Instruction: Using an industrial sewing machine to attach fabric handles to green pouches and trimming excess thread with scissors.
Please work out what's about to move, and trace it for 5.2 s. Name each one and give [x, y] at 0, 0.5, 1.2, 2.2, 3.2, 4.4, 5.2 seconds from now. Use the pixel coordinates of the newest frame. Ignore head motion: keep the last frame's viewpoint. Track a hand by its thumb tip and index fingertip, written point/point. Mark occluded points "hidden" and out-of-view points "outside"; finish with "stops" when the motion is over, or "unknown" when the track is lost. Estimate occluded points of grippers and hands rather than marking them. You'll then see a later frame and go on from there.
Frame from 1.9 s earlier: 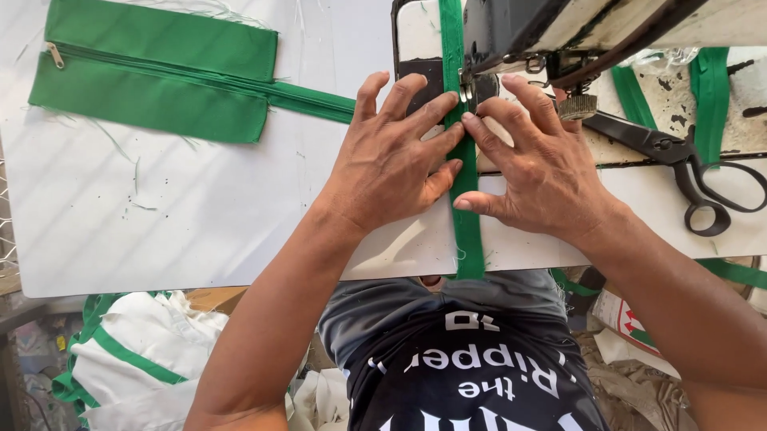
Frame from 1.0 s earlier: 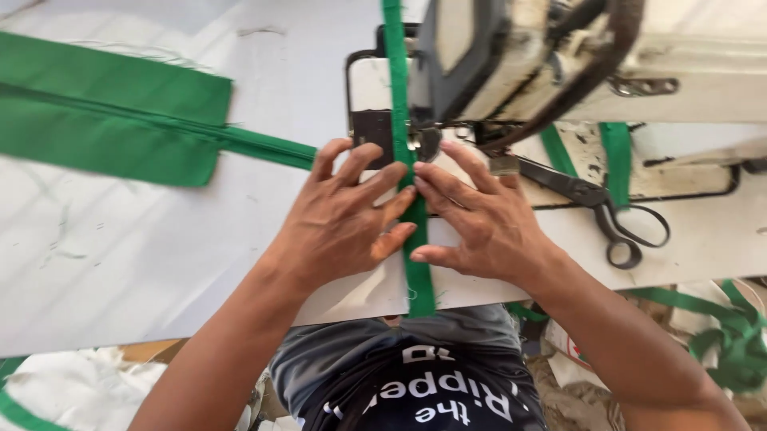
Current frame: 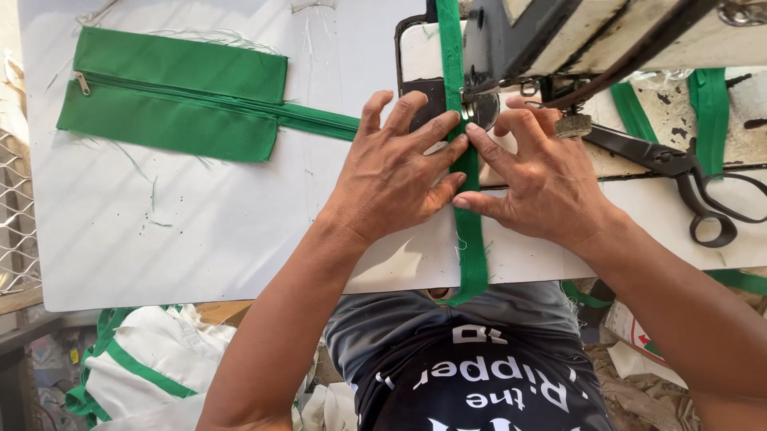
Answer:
long green fabric strap: [461, 150] [462, 143] [462, 154] [462, 153] [463, 160] stops
left hand: [463, 173]/[460, 138] [465, 186]/[465, 155] [463, 175]/[466, 146] [471, 191]/[463, 154] [466, 185]/[458, 149] [461, 177]/[457, 143] [472, 193]/[460, 159]
right hand: [456, 205]/[470, 131] [474, 221]/[471, 140] [470, 205]/[468, 129] [480, 225]/[469, 152] [477, 215]/[488, 135] [471, 224]/[463, 132] [473, 231]/[467, 149]

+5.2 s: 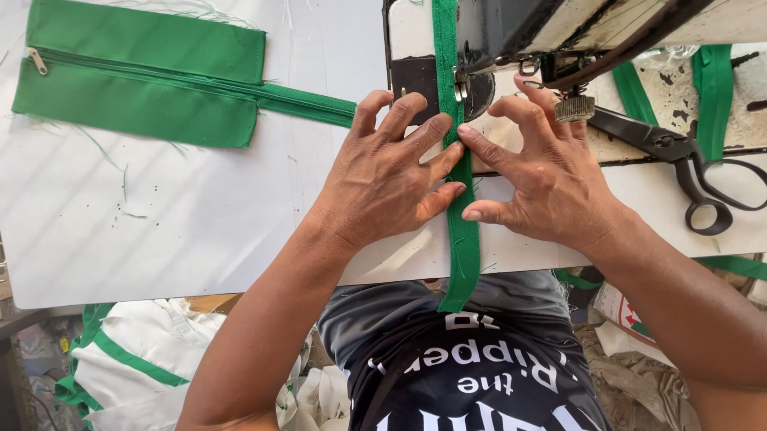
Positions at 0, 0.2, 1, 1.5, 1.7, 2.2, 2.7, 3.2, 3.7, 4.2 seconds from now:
left hand: [465, 183]/[453, 146] [461, 179]/[456, 139] [455, 175]/[454, 142] [451, 171]/[458, 141] [450, 165]/[456, 131] [451, 158]/[457, 124] [459, 179]/[449, 136] [457, 172]/[451, 134] [459, 174]/[460, 137] [454, 163]/[453, 129]
right hand: [466, 223]/[461, 136] [460, 217]/[460, 128] [464, 212]/[461, 124] [456, 213]/[465, 126] [453, 199]/[463, 113] [471, 182]/[477, 104] [474, 215]/[463, 132] [471, 206]/[473, 115] [466, 205]/[462, 126] [469, 191]/[474, 112]

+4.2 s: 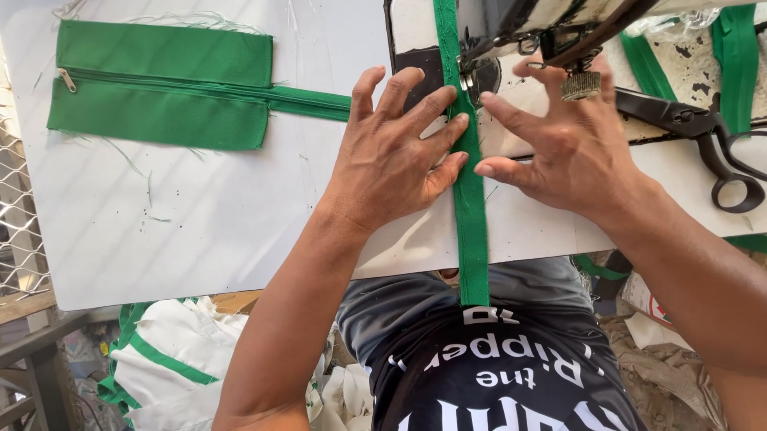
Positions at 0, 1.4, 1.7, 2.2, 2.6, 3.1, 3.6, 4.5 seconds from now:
long green fabric strap: [469, 152] [465, 137] [463, 141] [468, 139] [468, 146] [469, 152] [470, 158] [468, 146]
right hand: [480, 181]/[482, 102] [484, 171]/[481, 96] [480, 192]/[477, 111] [480, 193]/[483, 105] [476, 212]/[466, 115] [459, 218]/[470, 110] [465, 193]/[476, 98] [473, 203]/[472, 119]

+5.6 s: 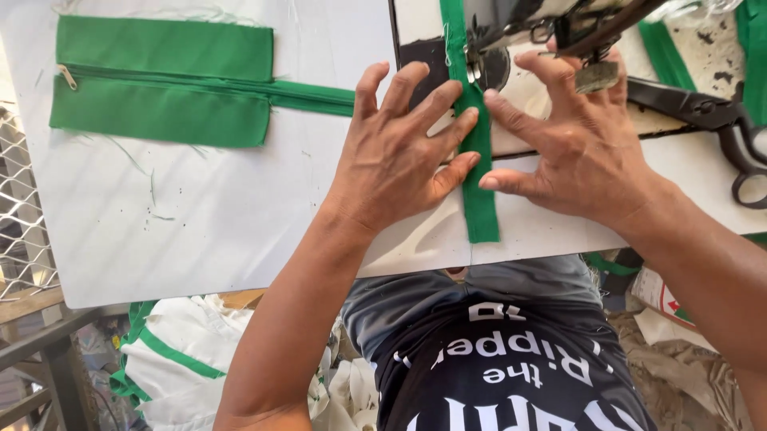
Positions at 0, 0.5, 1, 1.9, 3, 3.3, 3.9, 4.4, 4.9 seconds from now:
long green fabric strap: [476, 122] [469, 116] [470, 106] [467, 112] [469, 113] [467, 108] [467, 109] [470, 109] [470, 100]
left hand: [476, 153]/[470, 113] [475, 152]/[473, 123] [476, 146]/[467, 114] [473, 149]/[471, 122] [469, 144]/[467, 106] [466, 138]/[465, 110] [470, 144]/[473, 118] stops
right hand: [480, 186]/[488, 103] [486, 188]/[475, 103] [488, 181]/[496, 92] [481, 203]/[476, 112] [465, 186]/[479, 94] [470, 186]/[488, 93] [478, 189]/[477, 96] [469, 185]/[482, 100] [476, 172]/[493, 82]

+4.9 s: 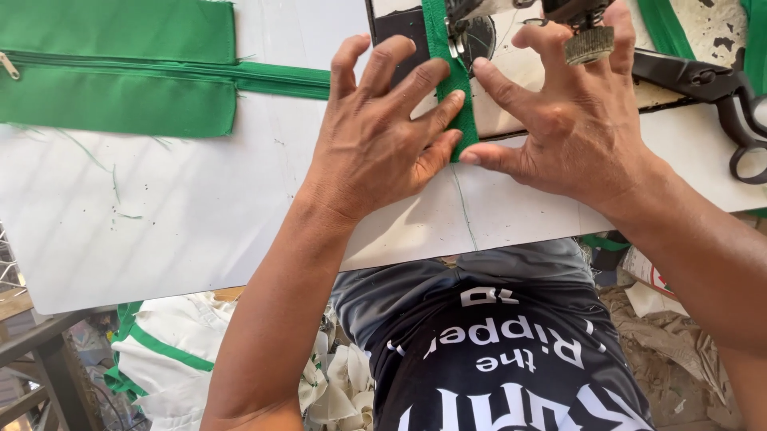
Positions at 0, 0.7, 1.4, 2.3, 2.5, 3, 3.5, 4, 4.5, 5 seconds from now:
long green fabric strap: [453, 81] [444, 68] [440, 58] [438, 44] [438, 45] [438, 48] [440, 55] [439, 44] [439, 32] [436, 28]
right hand: [462, 160]/[478, 60] [466, 171]/[462, 82] [469, 158]/[478, 63] [469, 172]/[466, 83] [463, 166]/[462, 77] [469, 170]/[466, 71] [464, 169]/[465, 81] [468, 172]/[470, 78] [466, 168]/[462, 78] [465, 159]/[466, 71]

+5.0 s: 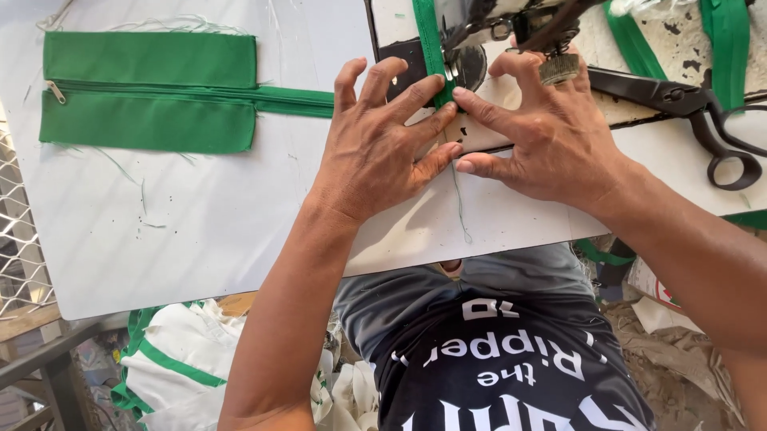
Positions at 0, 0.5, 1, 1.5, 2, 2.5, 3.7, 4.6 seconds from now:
long green fabric strap: [433, 57] [431, 50] [430, 39] [431, 49] [429, 46] [430, 48] outside [311, 75]
black scissors: [684, 101] [684, 101] [684, 101] [684, 101] [684, 101] [684, 101] [684, 101] [670, 140]
left hand: [461, 143]/[449, 114] [460, 143]/[447, 115] [459, 143]/[446, 111] [458, 135]/[440, 114] [457, 140]/[438, 109] [465, 139]/[439, 94] [401, 4]/outside [394, 228]/[403, 212]
right hand: [462, 171]/[461, 93] [463, 181]/[460, 96] [469, 178]/[468, 91] [457, 183]/[463, 102] [453, 180]/[458, 97] [447, 175]/[457, 87] [534, 192]/[548, 157] [700, 205]/[704, 161]

